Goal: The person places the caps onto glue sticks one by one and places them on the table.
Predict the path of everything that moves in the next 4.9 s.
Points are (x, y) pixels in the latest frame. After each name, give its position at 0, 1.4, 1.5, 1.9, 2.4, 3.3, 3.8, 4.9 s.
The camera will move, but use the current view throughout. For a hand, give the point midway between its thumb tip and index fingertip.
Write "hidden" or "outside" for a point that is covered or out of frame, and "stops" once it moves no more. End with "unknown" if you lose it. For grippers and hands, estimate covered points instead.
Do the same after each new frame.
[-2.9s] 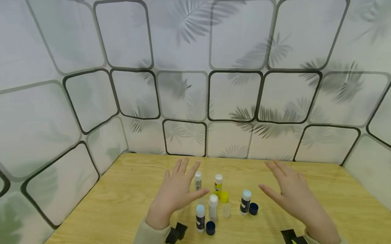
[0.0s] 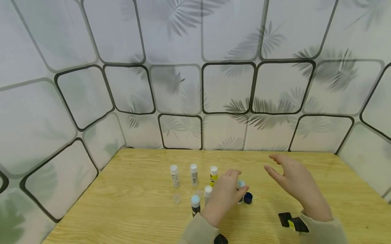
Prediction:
dark blue glue stick: (240, 192) (239, 192) (239, 192) (239, 191) (239, 191) (241, 184) (238, 176) (221, 177)
left hand: (245, 180) (241, 193) (241, 193) (240, 193) (241, 193) (244, 186) (241, 177) (224, 177)

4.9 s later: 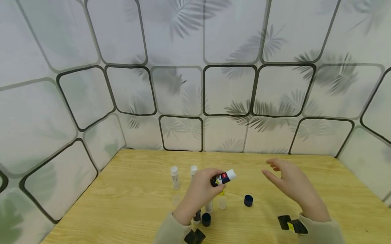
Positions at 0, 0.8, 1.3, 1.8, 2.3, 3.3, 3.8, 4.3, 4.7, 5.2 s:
dark blue glue stick: (222, 179) (214, 174) stops
dark blue cap: (248, 201) (248, 201) (248, 201) (248, 201) (248, 201) (248, 198) (247, 197) (247, 193) (247, 187) (247, 177)
left hand: (225, 179) (216, 176) stops
right hand: (262, 165) (252, 171) (244, 180) (243, 186) (242, 193) (243, 198) (245, 199) (244, 195) (243, 187) (244, 180)

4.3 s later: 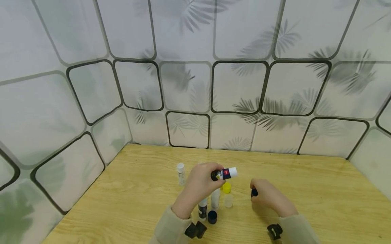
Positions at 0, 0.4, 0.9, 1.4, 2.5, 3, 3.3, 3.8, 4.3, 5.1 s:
dark blue glue stick: (223, 174) (223, 174) (223, 174) (226, 172) (227, 172) stops
dark blue cap: (254, 193) (255, 187) (256, 177) (253, 173) (246, 172) (246, 173) (244, 172) (243, 171) stops
right hand: (251, 194) (251, 187) (252, 179) (251, 175) (242, 173) stops

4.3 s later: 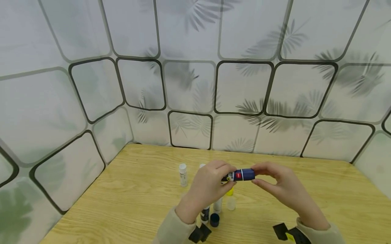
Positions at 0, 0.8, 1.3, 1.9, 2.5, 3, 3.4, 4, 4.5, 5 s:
dark blue glue stick: (235, 176) (233, 177) (234, 178) (234, 179) (238, 178) (236, 176) (237, 178) (239, 177) (265, 172) (276, 174)
dark blue cap: (249, 174) (246, 175) (247, 176) (247, 176) (250, 170) (245, 165) (246, 166) (250, 167) (273, 161) (282, 163)
right hand: (251, 175) (250, 177) (249, 177) (247, 175) (251, 165) (246, 166) (241, 168) (245, 167) (269, 161) (278, 162)

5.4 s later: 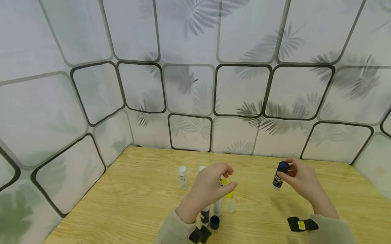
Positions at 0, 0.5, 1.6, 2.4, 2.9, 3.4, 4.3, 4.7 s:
dark blue glue stick: (279, 180) (286, 183) (288, 187) stops
dark blue cap: (283, 167) (290, 171) (292, 176) stops
right hand: (279, 167) (285, 170) (289, 175) (289, 175) (289, 176) (288, 175) (289, 173) (292, 169)

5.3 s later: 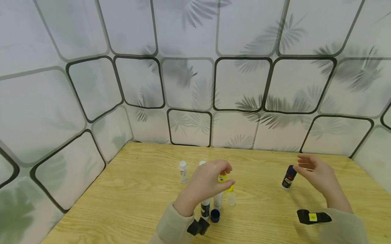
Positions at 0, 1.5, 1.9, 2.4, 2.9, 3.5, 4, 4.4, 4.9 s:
dark blue glue stick: (205, 208) (205, 208) (205, 208) (205, 208) (206, 206) (206, 207) (206, 207) (205, 199) (205, 182)
left hand: (233, 177) (209, 190) (212, 196) (211, 203) (209, 205) (208, 208) (208, 209) (209, 201) (209, 184)

